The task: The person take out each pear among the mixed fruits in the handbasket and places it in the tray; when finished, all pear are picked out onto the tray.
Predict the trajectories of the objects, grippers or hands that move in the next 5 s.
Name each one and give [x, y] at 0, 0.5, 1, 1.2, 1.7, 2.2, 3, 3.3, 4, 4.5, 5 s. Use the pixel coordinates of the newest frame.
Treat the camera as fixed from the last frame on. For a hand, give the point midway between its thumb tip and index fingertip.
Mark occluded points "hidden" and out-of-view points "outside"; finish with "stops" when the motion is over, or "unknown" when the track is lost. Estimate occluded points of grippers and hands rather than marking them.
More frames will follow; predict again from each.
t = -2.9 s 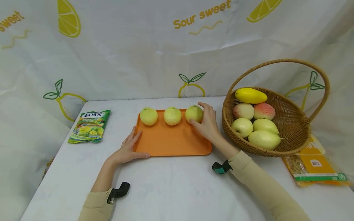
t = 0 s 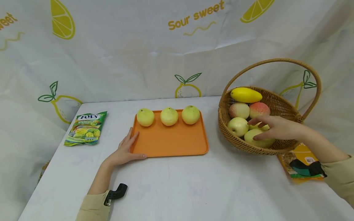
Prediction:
yellow-green pear: [259, 138] [257, 137] [257, 137] [257, 137] [254, 135] [250, 131] [240, 122] [230, 122] [204, 129] [191, 135] [180, 136]
right hand: [255, 132] [257, 138] [259, 139] [258, 139] [257, 136] [253, 129] [244, 119] [233, 119] [206, 126] [194, 133] [183, 135]

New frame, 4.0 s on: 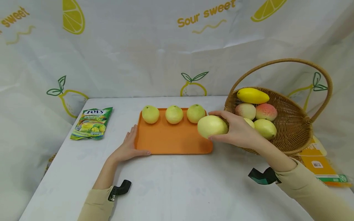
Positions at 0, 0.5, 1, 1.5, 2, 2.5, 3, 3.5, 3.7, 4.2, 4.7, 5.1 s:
yellow-green pear: [212, 127] [198, 133] [187, 134] [177, 136] [168, 137] [161, 138] [153, 138] [148, 138] stops
right hand: [213, 126] [199, 132] [188, 134] [178, 136] [169, 136] [162, 137] [154, 137] [148, 136] [147, 136] [146, 136] [152, 134] [158, 137]

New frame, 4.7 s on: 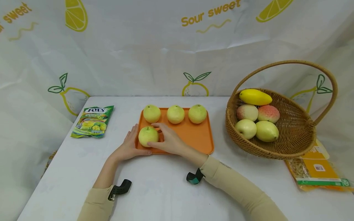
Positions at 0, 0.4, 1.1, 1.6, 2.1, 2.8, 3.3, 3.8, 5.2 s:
right hand: [154, 134] [159, 137] [174, 139] [186, 140] [196, 142] [214, 136] [230, 127] [241, 119] [246, 130]

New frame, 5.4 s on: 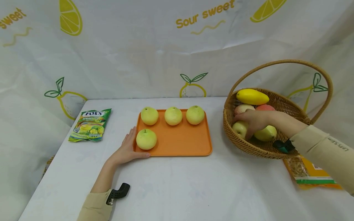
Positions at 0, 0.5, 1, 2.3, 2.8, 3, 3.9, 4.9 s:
pale yellow pear: [241, 130] [241, 131] [242, 128] [249, 116] [248, 111] [243, 111] [212, 123] [195, 135]
right hand: [243, 133] [244, 135] [243, 131] [249, 115] [250, 109] [245, 109] [214, 122] [198, 133]

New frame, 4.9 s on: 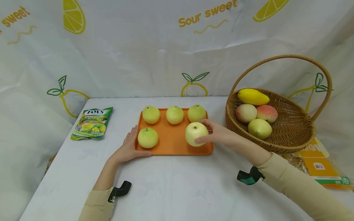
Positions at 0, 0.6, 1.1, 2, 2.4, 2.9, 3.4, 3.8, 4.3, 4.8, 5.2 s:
pale yellow pear: [197, 134] [189, 138] [185, 138] [178, 135] [174, 137] [171, 138] stops
right hand: [199, 132] [191, 136] [186, 137] [179, 132] [176, 135] [172, 139] [172, 139] [172, 138] [181, 134] [195, 131] [208, 123]

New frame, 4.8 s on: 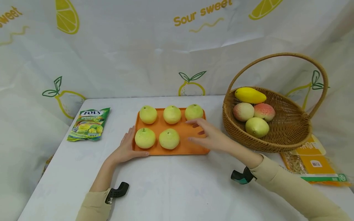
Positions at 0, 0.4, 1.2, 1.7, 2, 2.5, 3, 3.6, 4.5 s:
yellow-green pear: [257, 127] [257, 127] [257, 127] [257, 127] [257, 127] [257, 127] [256, 129] [256, 134] [258, 123]
right hand: [192, 131] [204, 123] [231, 111] [246, 112] [252, 116] [257, 119] [260, 129] [259, 138] [261, 122]

